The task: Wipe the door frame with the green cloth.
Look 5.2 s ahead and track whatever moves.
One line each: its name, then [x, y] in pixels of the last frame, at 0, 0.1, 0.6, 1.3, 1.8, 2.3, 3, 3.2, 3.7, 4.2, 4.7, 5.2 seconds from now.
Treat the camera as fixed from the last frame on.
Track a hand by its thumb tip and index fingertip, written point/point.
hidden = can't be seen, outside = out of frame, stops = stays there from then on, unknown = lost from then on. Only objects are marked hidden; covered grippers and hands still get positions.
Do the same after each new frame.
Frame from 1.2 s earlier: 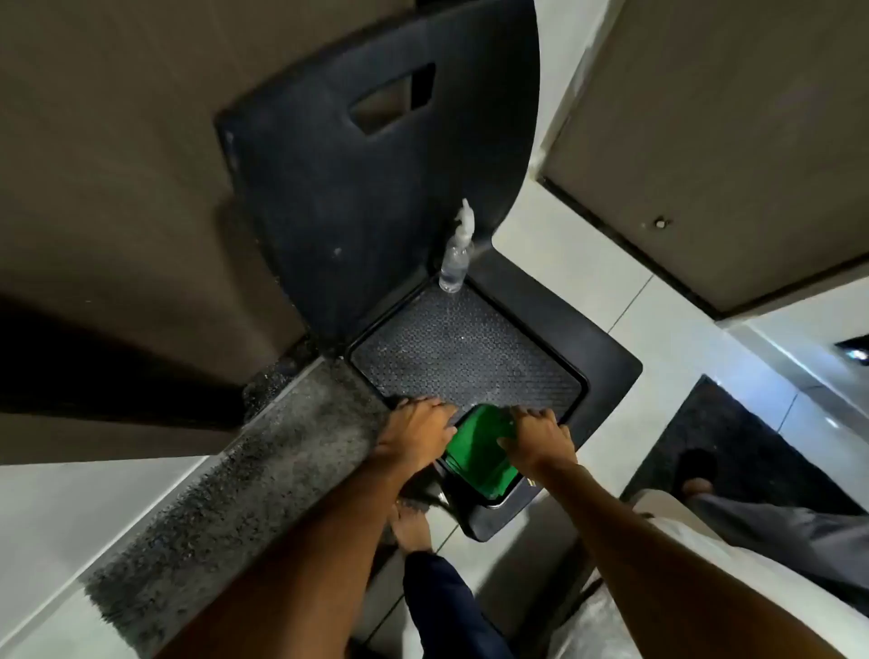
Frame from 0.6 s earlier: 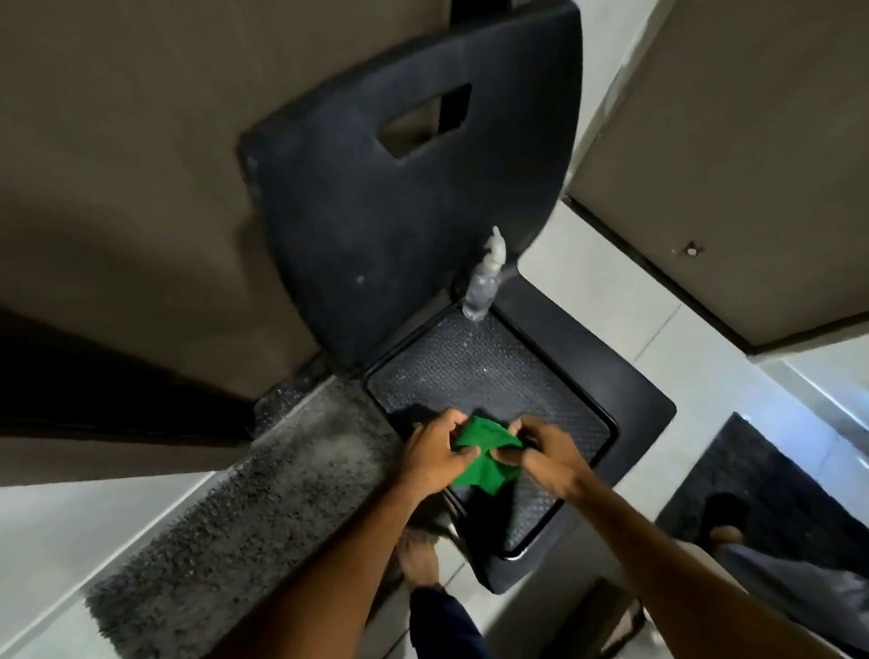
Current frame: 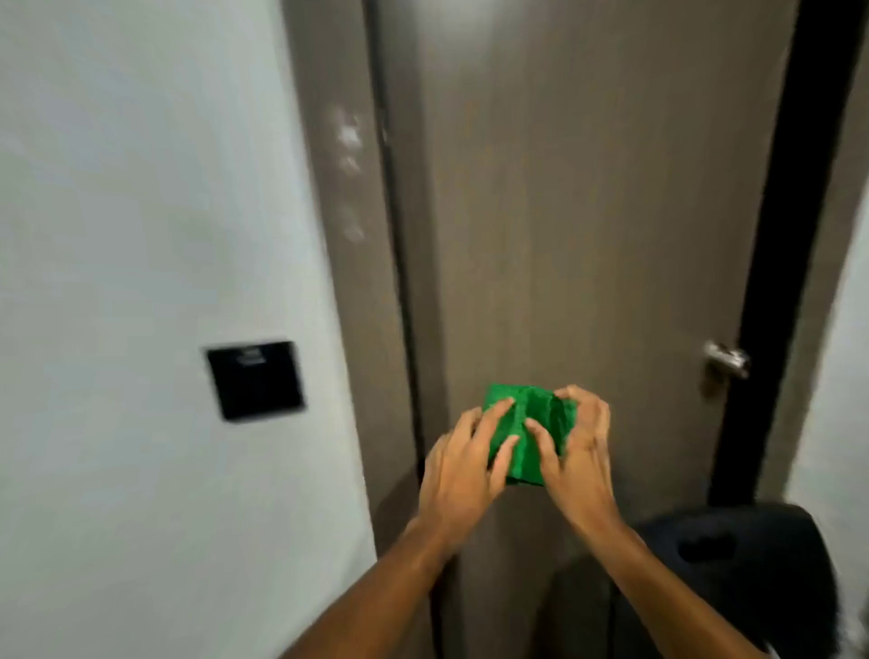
green cloth: [528, 432] [476, 368] [363, 249] [357, 237] [347, 229] [362, 189] [366, 219] [363, 113] [350, 29] outside outside [357, 201]
left hand: [510, 437]/[503, 398] [456, 376]/[452, 333] [337, 280]/[329, 244] [279, 225]/[254, 164] [280, 235]/[258, 175] [268, 178]/[237, 112] [267, 183]/[238, 116] [268, 181]/[237, 114] [239, 82]/[204, 26] [239, 79]/outside [244, 86]/[196, 0] [301, 296]/[282, 242]
right hand: [538, 425]/[556, 397] [491, 357]/[499, 334] [380, 276]/[374, 239] [323, 250]/[352, 190] [313, 257]/[320, 193] [328, 204]/[350, 145] [337, 235]/[353, 178] [323, 120]/[354, 57] [301, 38]/outside outside outside [319, 220]/[345, 163]

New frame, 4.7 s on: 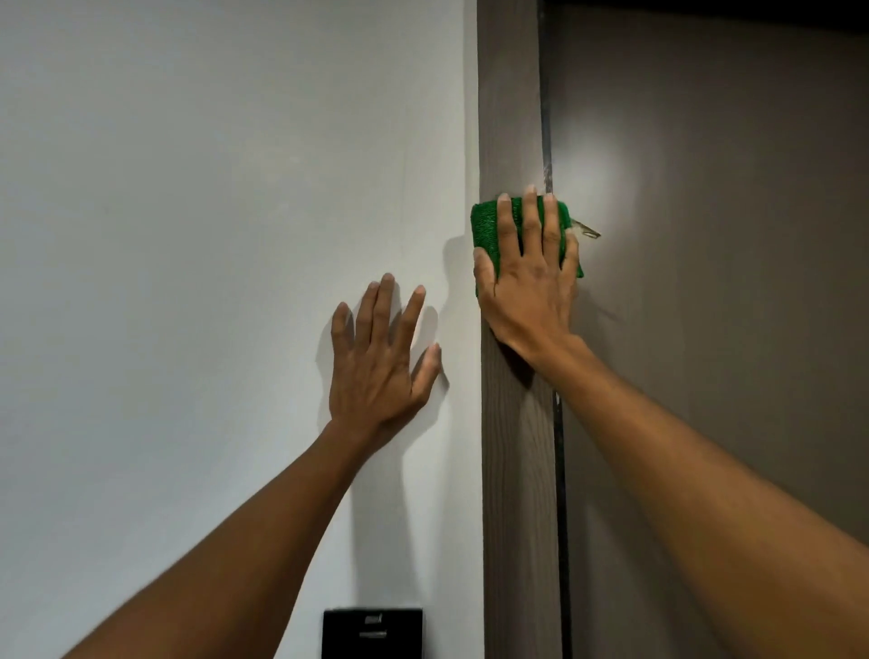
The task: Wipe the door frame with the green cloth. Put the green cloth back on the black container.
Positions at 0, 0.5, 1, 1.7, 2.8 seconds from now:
green cloth: [524, 242] [533, 465] [538, 631] outside hidden
left hand: [433, 348]/[412, 288] [446, 555]/[438, 491] [447, 569]/[438, 506] outside/[496, 617] unknown
right hand: [483, 252]/[510, 195] [488, 479]/[523, 424] [493, 642]/[530, 576] [546, 644]/[585, 626] unknown

